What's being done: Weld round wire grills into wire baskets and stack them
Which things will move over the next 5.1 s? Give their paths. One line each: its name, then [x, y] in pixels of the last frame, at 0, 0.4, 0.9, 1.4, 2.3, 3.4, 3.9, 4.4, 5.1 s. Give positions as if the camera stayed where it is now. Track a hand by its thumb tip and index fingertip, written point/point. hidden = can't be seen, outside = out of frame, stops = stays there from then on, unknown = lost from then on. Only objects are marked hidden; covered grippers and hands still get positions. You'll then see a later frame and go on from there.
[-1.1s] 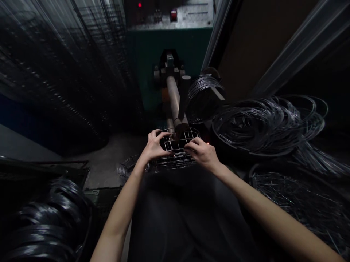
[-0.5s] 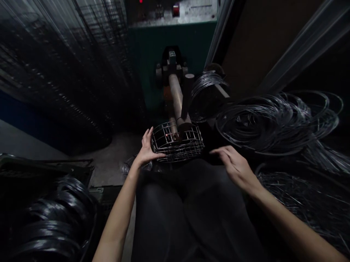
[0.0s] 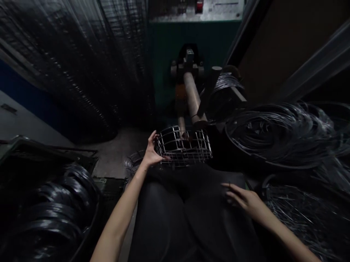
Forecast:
round wire basket: [183, 146] [187, 160] [192, 157] [191, 154] [185, 149] [182, 137] [186, 147] [192, 160] [193, 164]
left hand: [170, 159]/[155, 131] [180, 174]/[180, 151] [184, 170]/[183, 147] [184, 165]/[183, 143] [185, 155]/[181, 132] [176, 151]/[162, 126] unknown
right hand: [225, 190]/[219, 185] [187, 168]/[187, 170] [195, 167]/[188, 164] [195, 162]/[188, 158] [197, 148]/[195, 147] [289, 221]/[287, 220] [279, 192]/[281, 194] [285, 190]/[282, 181] [198, 177]/[194, 171]

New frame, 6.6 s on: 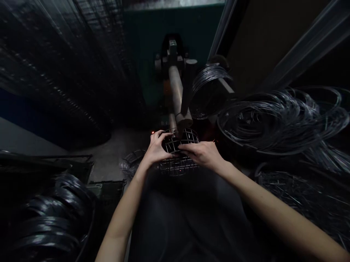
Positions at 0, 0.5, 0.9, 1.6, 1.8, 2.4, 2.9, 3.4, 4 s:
round wire basket: [178, 151] [177, 146] [177, 144] [174, 144] [172, 148] [179, 163] [179, 155] [175, 157] [172, 150]
left hand: [176, 157]/[172, 136] [173, 146]/[170, 127] [170, 153]/[158, 126] [165, 153]/[152, 129] [165, 159]/[148, 134] [176, 177]/[174, 156] [180, 168]/[176, 147] [179, 164]/[174, 142] [176, 151]/[170, 132]
right hand: [185, 151]/[179, 147] [187, 139]/[186, 138] [213, 151]/[204, 152] [217, 189]/[211, 189] [207, 184]/[201, 174] [180, 175]/[177, 167] [188, 166]/[181, 160] [185, 159]/[180, 155] [186, 145]/[185, 144]

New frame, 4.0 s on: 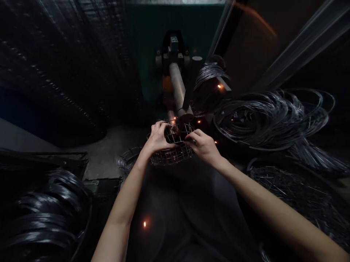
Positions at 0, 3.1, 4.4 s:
round wire basket: [172, 144] [183, 190] [188, 193]
left hand: [176, 146]/[171, 127] [139, 156]/[143, 151] [152, 164]/[161, 153]
right hand: [186, 140]/[185, 139] [215, 170]/[209, 175] unknown

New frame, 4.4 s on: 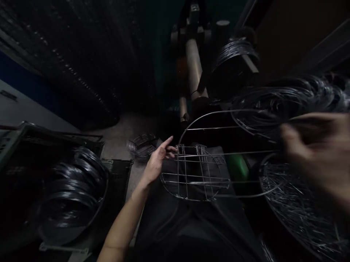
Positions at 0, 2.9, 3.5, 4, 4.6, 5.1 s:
thin wire ring: hidden hidden [198, 173] [191, 170] [194, 170] [195, 172]
thin wire ring: hidden hidden [163, 177] [191, 170] [194, 170] [195, 172]

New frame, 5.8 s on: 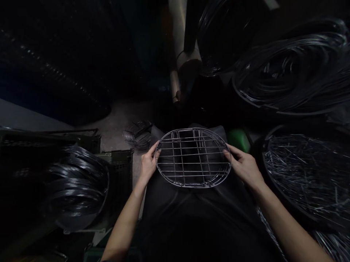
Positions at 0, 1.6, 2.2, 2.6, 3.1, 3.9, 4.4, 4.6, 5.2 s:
round wire basket: [194, 159] [200, 134] [200, 140] [195, 144] [191, 136] [189, 119] [187, 113] [187, 113] [179, 105]
short wire pieces: hidden hidden hidden [232, 166] [198, 159] [204, 142] hidden hidden hidden
left hand: [161, 148]/[160, 140] [181, 144]/[182, 112] [185, 153]/[180, 122] [181, 155]/[182, 132] [177, 150]/[180, 129] [178, 136]/[178, 110] [174, 130]/[175, 102] [172, 128]/[174, 98] [169, 115]/[169, 85]
right hand: [225, 150]/[223, 142] [290, 135]/[281, 133] [283, 151]/[278, 152] [231, 159]/[228, 155] [191, 151]/[188, 144] [193, 131]/[186, 127] [190, 123]/[183, 120] [191, 118]/[182, 115] [194, 99]/[191, 100]

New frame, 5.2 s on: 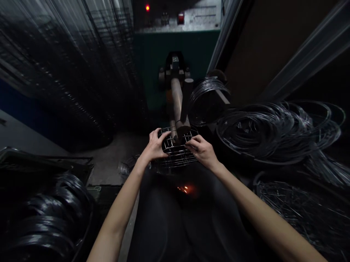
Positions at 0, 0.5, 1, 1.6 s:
round wire basket: [176, 148] [176, 146] [175, 153] [181, 165]
left hand: [167, 155]/[169, 133] [167, 158]/[160, 132] [162, 165]/[143, 141] [173, 177]/[172, 157]
right hand: [187, 146]/[185, 146] [201, 147]/[197, 146] [219, 193]/[214, 191] [186, 179]/[180, 172]

